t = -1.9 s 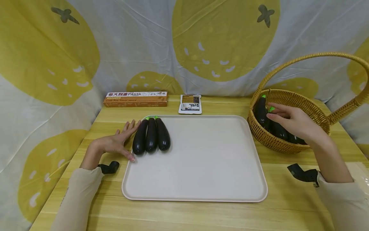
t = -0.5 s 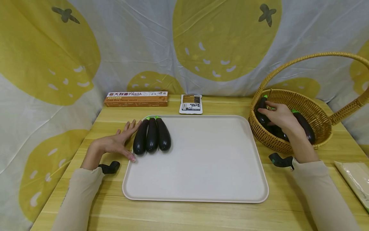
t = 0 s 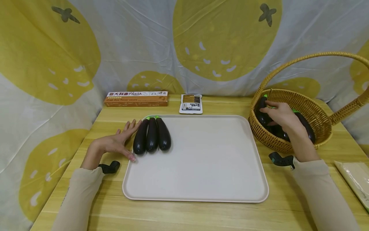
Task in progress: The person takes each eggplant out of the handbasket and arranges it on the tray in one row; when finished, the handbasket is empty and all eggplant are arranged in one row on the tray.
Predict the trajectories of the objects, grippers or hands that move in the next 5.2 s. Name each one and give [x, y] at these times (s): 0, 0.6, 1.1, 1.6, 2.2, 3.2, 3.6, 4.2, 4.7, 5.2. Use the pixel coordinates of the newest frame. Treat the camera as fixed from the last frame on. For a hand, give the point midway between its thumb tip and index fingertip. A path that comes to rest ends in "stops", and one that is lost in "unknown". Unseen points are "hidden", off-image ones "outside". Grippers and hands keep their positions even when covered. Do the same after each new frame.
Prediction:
dark purple eggplant with green stem: [262, 112] [264, 112] [275, 116] [275, 130] [233, 133] [178, 133] [177, 135] [177, 132] [176, 135] [176, 136]
right hand: [261, 104] [266, 106] [275, 108] [272, 122] [225, 126] [172, 128] [171, 131] [171, 127] [170, 129] [169, 131]

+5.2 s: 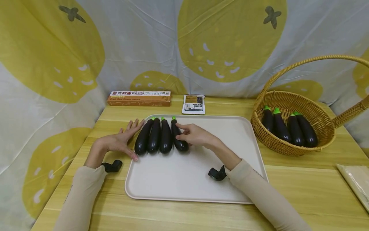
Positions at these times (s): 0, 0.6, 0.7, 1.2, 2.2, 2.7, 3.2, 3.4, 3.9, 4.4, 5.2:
right hand: [172, 131] [173, 132] [174, 131] [174, 131] [173, 130] [180, 127] [222, 116] [244, 114] [275, 112] [278, 114] [274, 118]

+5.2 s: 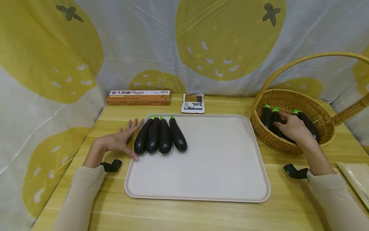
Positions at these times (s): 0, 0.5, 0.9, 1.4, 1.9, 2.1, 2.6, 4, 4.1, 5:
dark purple eggplant with green stem: [278, 124] [277, 124] [278, 123] [279, 122] [282, 121] [283, 122] [272, 129] [188, 132] [188, 132] [191, 134]
right hand: [274, 116] [275, 116] [274, 114] [276, 113] [279, 109] [279, 110] [263, 119] [179, 125] [180, 125] [185, 129]

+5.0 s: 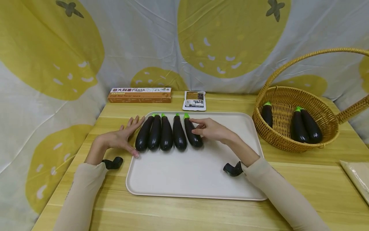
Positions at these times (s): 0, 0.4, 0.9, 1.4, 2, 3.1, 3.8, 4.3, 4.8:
right hand: [186, 126] [184, 125] [185, 126] [186, 126] [186, 127] [187, 127] [197, 123] [242, 112] [271, 103]

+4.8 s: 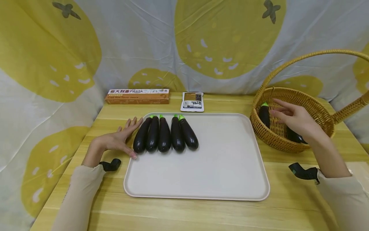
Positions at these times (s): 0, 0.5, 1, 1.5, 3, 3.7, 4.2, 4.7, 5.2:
dark purple eggplant with green stem: [264, 116] [264, 116] [264, 115] [266, 115] [226, 131] [199, 130] [201, 130] [200, 132] [200, 134]
right hand: [268, 104] [265, 109] [262, 112] [267, 111] [222, 125] [195, 126] [196, 125] [195, 127] [195, 129]

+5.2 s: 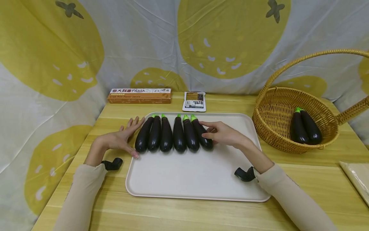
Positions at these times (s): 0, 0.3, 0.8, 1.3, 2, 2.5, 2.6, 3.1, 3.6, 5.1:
dark purple eggplant with green stem: [299, 128] [299, 128] [299, 128] [299, 128] [299, 128] [299, 128] [298, 128] [293, 125] [288, 119] [214, 131]
right hand: [196, 129] [198, 128] [205, 126] [243, 114] [291, 111] [293, 119] [292, 120] [288, 123] [283, 113] [209, 126]

